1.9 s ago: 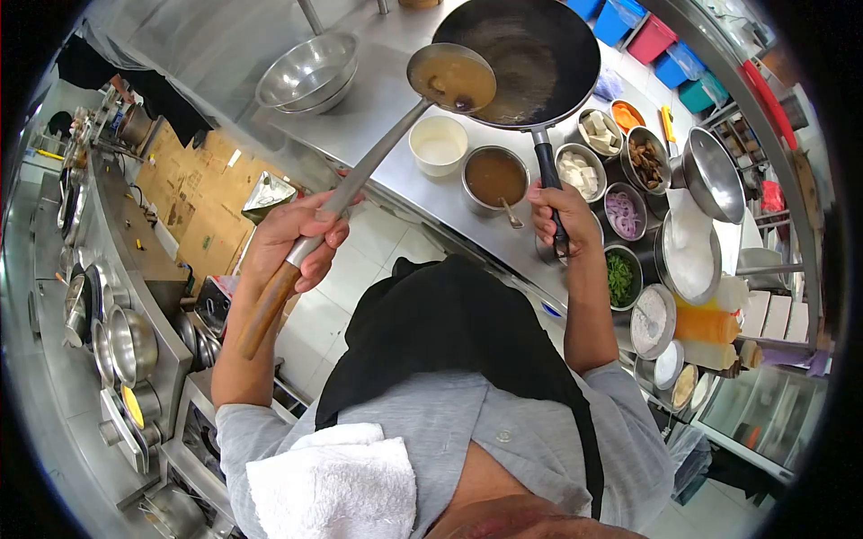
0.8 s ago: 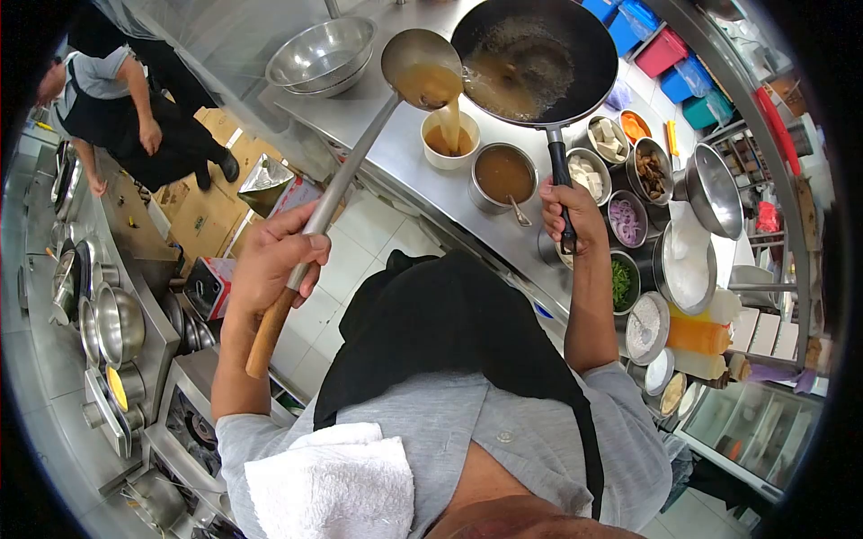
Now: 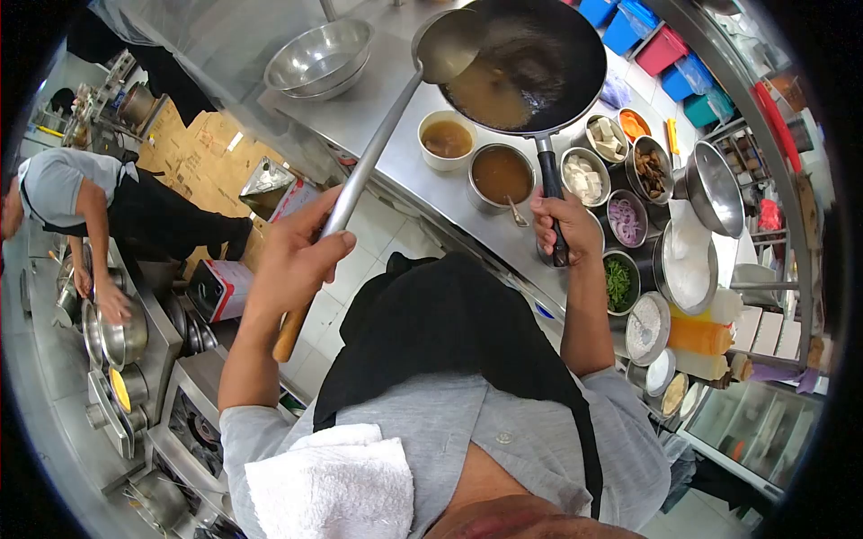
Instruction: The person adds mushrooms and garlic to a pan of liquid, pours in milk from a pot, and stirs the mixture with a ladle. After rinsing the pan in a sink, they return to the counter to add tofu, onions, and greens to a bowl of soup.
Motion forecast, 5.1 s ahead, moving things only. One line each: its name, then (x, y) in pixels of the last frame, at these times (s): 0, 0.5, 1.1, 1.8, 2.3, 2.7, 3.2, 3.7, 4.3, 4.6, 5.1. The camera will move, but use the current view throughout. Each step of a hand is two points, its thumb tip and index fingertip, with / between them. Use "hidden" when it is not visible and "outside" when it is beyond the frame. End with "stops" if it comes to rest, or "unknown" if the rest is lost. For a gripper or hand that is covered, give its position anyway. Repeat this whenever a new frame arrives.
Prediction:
black frying pan: (523, 65) (514, 65) (508, 55) (542, 55) (535, 58) (511, 62) (508, 59) (501, 54) (547, 56) (541, 57) (510, 60)
steel ladle with wooden handle: (367, 162) (398, 148) (404, 156) (360, 163) (370, 161) (398, 156) (390, 149) (401, 159) (363, 173) (361, 176) (393, 160)
left hand: (351, 241)/(347, 194) (375, 211)/(381, 175) (348, 204)/(384, 187) (326, 246)/(331, 209) (341, 250)/(343, 210) (374, 216)/(373, 176) (368, 214)/(370, 177) (363, 206)/(383, 182) (329, 250)/(332, 216) (330, 263)/(328, 224) (369, 220)/(373, 184)
right hand: (536, 200)/(538, 200) (532, 209)/(534, 212) (526, 191)/(529, 192) (548, 180)/(550, 179) (544, 192)/(547, 192) (534, 201)/(537, 203) (529, 196)/(534, 200) (520, 190)/(526, 193) (549, 185)/(552, 185) (548, 191)/(551, 191) (524, 198)/(529, 198)

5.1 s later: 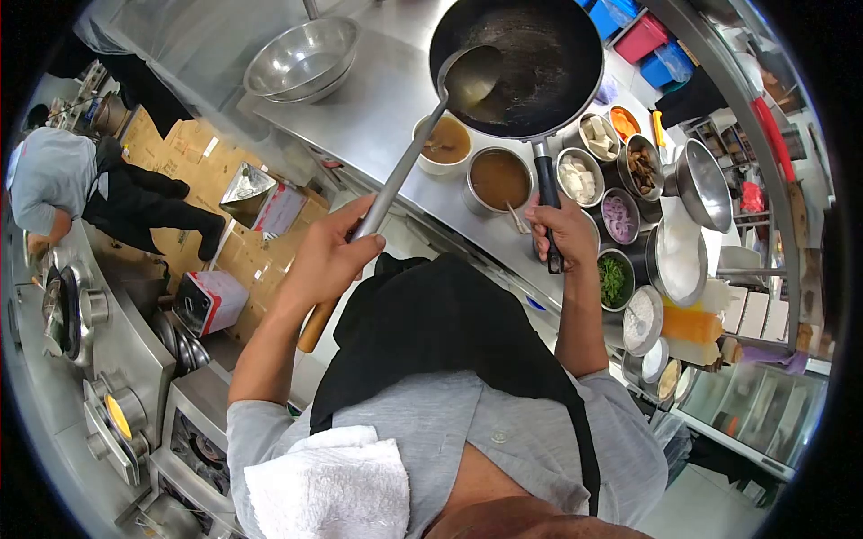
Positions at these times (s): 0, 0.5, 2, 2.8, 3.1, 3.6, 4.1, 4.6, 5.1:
black frying pan: (516, 66) (544, 67) (648, 475) outside outside outside outside outside hidden
steel ladle with wooden handle: (399, 175) (365, 172) (630, 499) (665, 495) (660, 533) outside outside outside hidden
left hand: (378, 242)/(378, 201) (330, 261)/(337, 218) (611, 494)/(616, 481) (658, 489)/(665, 484) (649, 529)/(656, 525) outside outside outside outside
right hand: (531, 209)/(534, 207) (532, 197)/(537, 198) (595, 513)/(593, 513) outside outside outside outside outside (622, 496)/(624, 494)

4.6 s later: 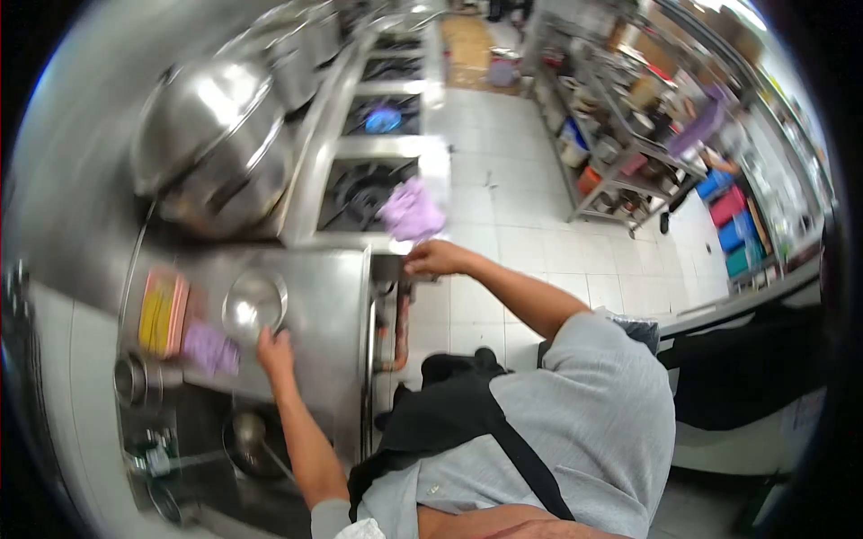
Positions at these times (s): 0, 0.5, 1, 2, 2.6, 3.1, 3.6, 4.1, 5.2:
small steel bowl: (255, 306) (288, 244) (510, 41) (628, 11) hidden hidden hidden hidden hidden
left hand: (283, 334)/(269, 324) (318, 265)/(309, 268) (515, 52)/(511, 51) (626, 7)/(624, 8) (612, 15)/(612, 17) (612, 51)/(612, 54) (640, 82)/(637, 83) (642, 82)/(639, 81) (598, 51)/(599, 53)
right hand: (409, 274)/(409, 266) (565, 294)/(567, 300) (587, 161)/(585, 165) (593, 71)/(594, 75) (586, 56)/(586, 61) (581, 53)/(581, 58) (543, 64)/(540, 64) (545, 74)/(542, 77) (550, 80)/(547, 82)

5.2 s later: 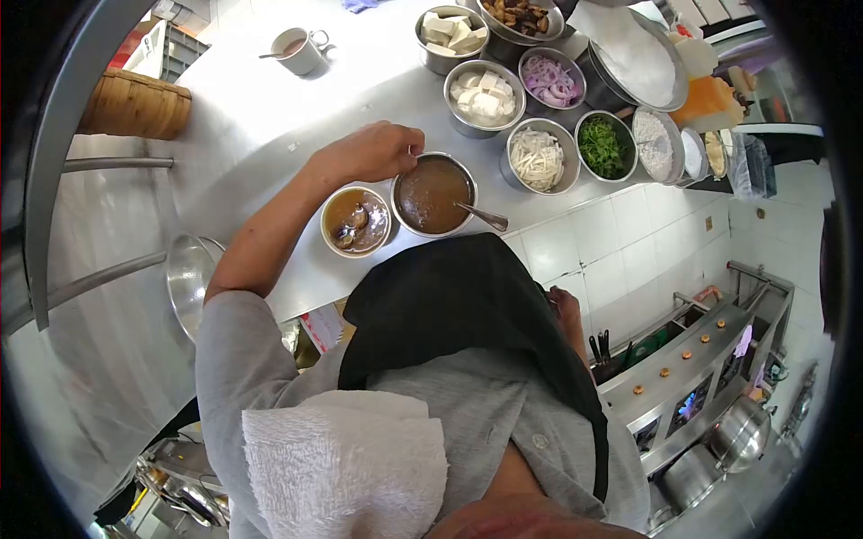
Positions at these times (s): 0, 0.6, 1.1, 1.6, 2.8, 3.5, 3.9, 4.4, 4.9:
white paper soup cup: (356, 221) (356, 221) (356, 221) (356, 221) (356, 221) (356, 221) (357, 222) (364, 171) (374, 61)
steel pot of brown sauce with spoon: (434, 195) (402, 146) (393, 138) (393, 141) (396, 0) hidden hidden hidden outside
left hand: (412, 162)/(409, 155) (377, 115)/(377, 113) (366, 90)/(366, 91) (356, 152)/(349, 152) (367, 6)/(370, 14) (316, 96)/(315, 105) (328, 244)/(327, 246) (333, 189)/(333, 190) (343, 68)/(346, 79)
right hand: (555, 288)/(549, 289) (534, 311)/(537, 307) (536, 291)/(536, 288) (490, 143)/(438, 154) (570, 257)/(544, 252) (518, 246)/(513, 242) (524, 212)/(509, 221) (531, 227)/(518, 233) (556, 224)/(550, 220)

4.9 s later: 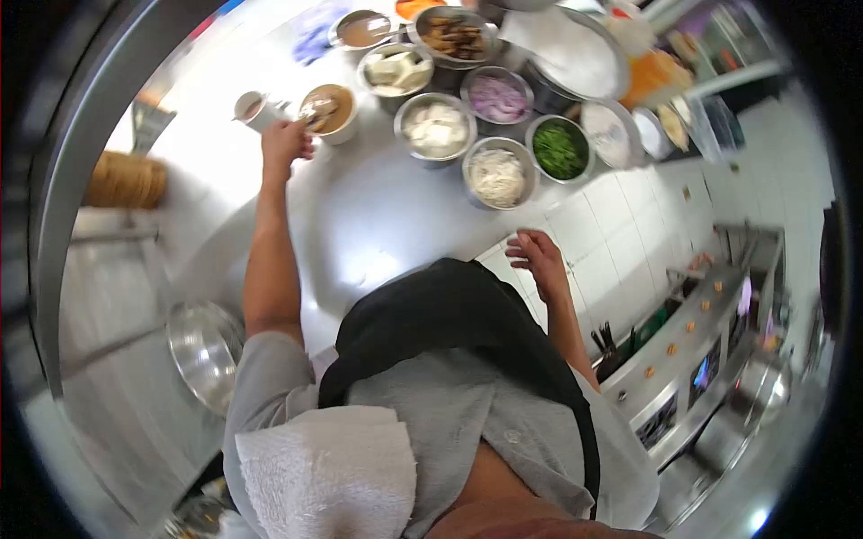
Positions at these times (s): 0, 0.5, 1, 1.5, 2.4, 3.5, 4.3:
white paper soup cup: (329, 112) (336, 85) stops
steel container of bean sprouts: (498, 175) (498, 175) (499, 182) (506, 198) stops
steel container of white tofu cubes: (436, 129) (436, 129) (436, 129) (435, 128) (455, 144) stops
steel container of cream tofu slices: (396, 70) (396, 70) (396, 70) (396, 70) (396, 72) (418, 88) (418, 88)
steel container of brown mushrooms: (454, 36) (454, 36) (454, 36) (454, 36) (453, 36) (473, 49) (473, 49)
left hand: (301, 124)/(306, 134) (300, 91)/(299, 92) (479, 210)/(482, 200) (421, 143)/(406, 133) (393, 93)/(376, 97) outside outside/(349, 9)
right hand: (525, 234)/(520, 231) (558, 182)/(564, 173) (567, 171)/(560, 185) (566, 144)/(563, 145) (466, 67)/(469, 61) (588, 231)/(579, 227) (542, 301)/(538, 305)

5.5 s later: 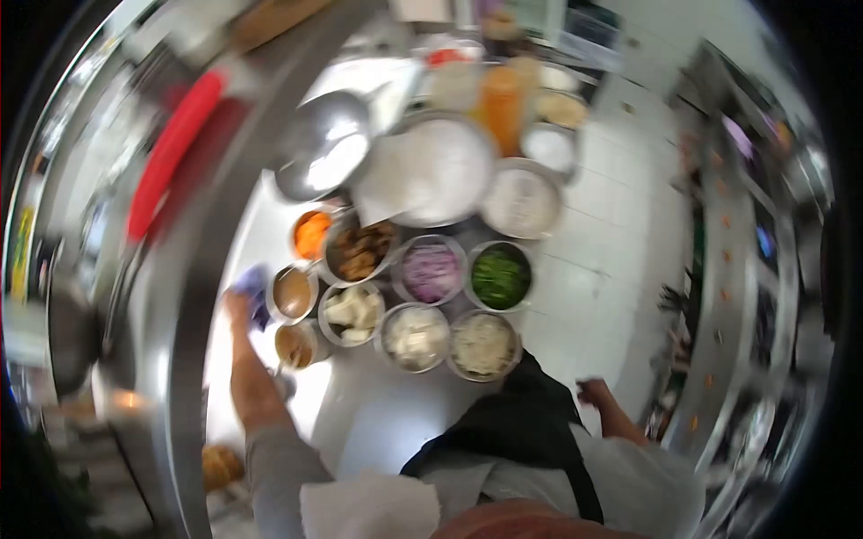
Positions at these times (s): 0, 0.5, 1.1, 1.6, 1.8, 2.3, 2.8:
blue cloth: (251, 294) (437, 447) hidden hidden hidden hidden hidden
left hand: (245, 293)/(239, 284) (424, 426)/(425, 411) (671, 294)/(661, 266) (679, 162)/(670, 154) (679, 100)/(672, 96) (698, 59)/(696, 60) (728, 47)/(729, 50)
right hand: (575, 393)/(574, 387) (576, 370)/(578, 377) (638, 322)/(639, 322) (687, 206)/(675, 213) (681, 176)/(679, 184) (698, 91)/(695, 94) (729, 53)/(729, 57)

